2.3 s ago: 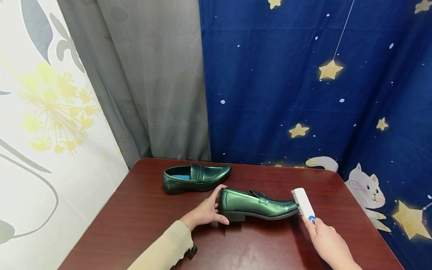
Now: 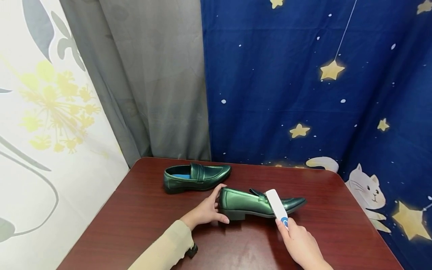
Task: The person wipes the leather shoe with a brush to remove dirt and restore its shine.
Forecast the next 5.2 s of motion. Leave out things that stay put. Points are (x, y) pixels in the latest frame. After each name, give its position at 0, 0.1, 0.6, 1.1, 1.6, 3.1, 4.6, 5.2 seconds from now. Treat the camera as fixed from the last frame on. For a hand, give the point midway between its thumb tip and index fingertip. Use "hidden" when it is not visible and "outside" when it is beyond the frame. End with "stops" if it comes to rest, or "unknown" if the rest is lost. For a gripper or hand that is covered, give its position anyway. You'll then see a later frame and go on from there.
white shoe brush with blue label: (277, 207) (276, 206) (275, 204) (274, 205) (274, 205) (261, 203) (237, 204) (234, 205)
right hand: (278, 227) (277, 226) (276, 224) (275, 224) (274, 224) (263, 222) (240, 223) (238, 223)

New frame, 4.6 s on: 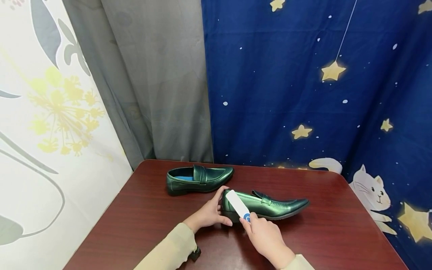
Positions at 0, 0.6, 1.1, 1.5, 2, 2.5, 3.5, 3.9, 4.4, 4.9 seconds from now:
white shoe brush with blue label: (239, 205) (236, 206) (237, 207) (243, 208) (252, 209) (260, 210) (271, 211) (279, 209) (288, 209) (290, 208)
right hand: (242, 224) (240, 224) (242, 225) (248, 226) (257, 227) (266, 228) (277, 230) (285, 229) (293, 229) (296, 229)

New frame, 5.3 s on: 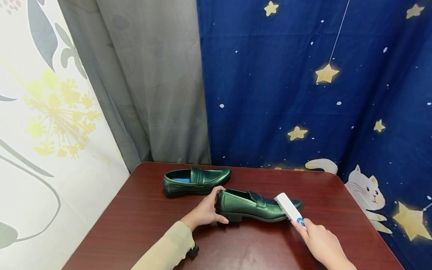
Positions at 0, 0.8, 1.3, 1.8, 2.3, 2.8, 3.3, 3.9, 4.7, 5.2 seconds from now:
white shoe brush with blue label: (290, 209) (296, 212) (300, 214) (303, 214) (302, 214) (296, 213) (286, 213) (277, 211) (267, 207) (261, 206)
right hand: (295, 229) (299, 230) (302, 232) (304, 231) (304, 230) (297, 229) (289, 230) (279, 230) (270, 227) (265, 225)

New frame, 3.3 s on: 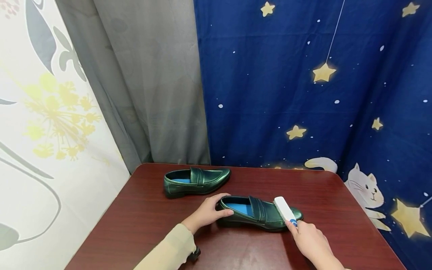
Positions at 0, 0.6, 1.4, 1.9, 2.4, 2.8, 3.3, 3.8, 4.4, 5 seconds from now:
white shoe brush with blue label: (286, 211) (276, 210) (267, 206) (260, 205) (264, 206) (268, 207) (274, 209) (280, 210) (288, 211) (299, 212)
right hand: (288, 229) (278, 229) (270, 225) (265, 224) (269, 225) (272, 225) (278, 227) (283, 228) (291, 230) (301, 229)

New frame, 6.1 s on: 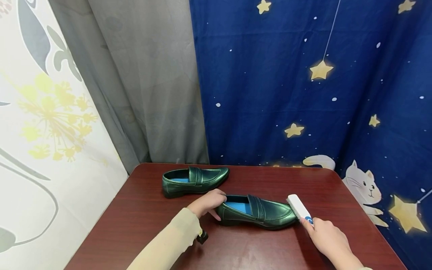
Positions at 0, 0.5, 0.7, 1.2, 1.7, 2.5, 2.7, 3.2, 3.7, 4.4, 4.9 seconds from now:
dark green leather loafer: (257, 211) (257, 210) (257, 207) (256, 201) (255, 197) (255, 199) (255, 198) (254, 196) (254, 198) (255, 200) (255, 203)
left hand: (222, 199) (223, 198) (223, 196) (221, 190) (221, 189) (220, 194) (219, 193) (218, 193) (219, 197) (218, 199) (218, 203)
right hand: (303, 226) (303, 226) (303, 225) (302, 222) (302, 219) (303, 220) (302, 220) stops

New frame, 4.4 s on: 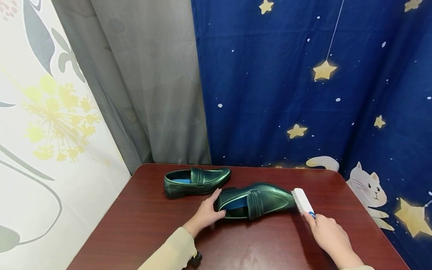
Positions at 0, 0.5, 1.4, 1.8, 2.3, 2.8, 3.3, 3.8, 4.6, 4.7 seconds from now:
dark green leather loafer: (257, 202) (257, 204) (257, 206) (257, 206) (257, 208) (256, 208) hidden hidden (253, 210) (253, 211)
white shoe brush with blue label: (304, 203) (303, 203) (300, 204) (297, 203) (291, 201) (283, 199) (276, 199) (266, 198) (254, 201) (252, 201)
left hand: (220, 200) (220, 204) (219, 208) stops
right hand: (306, 219) (305, 219) (303, 220) (299, 219) (292, 217) (285, 216) (278, 215) (270, 217) (259, 218) (257, 218)

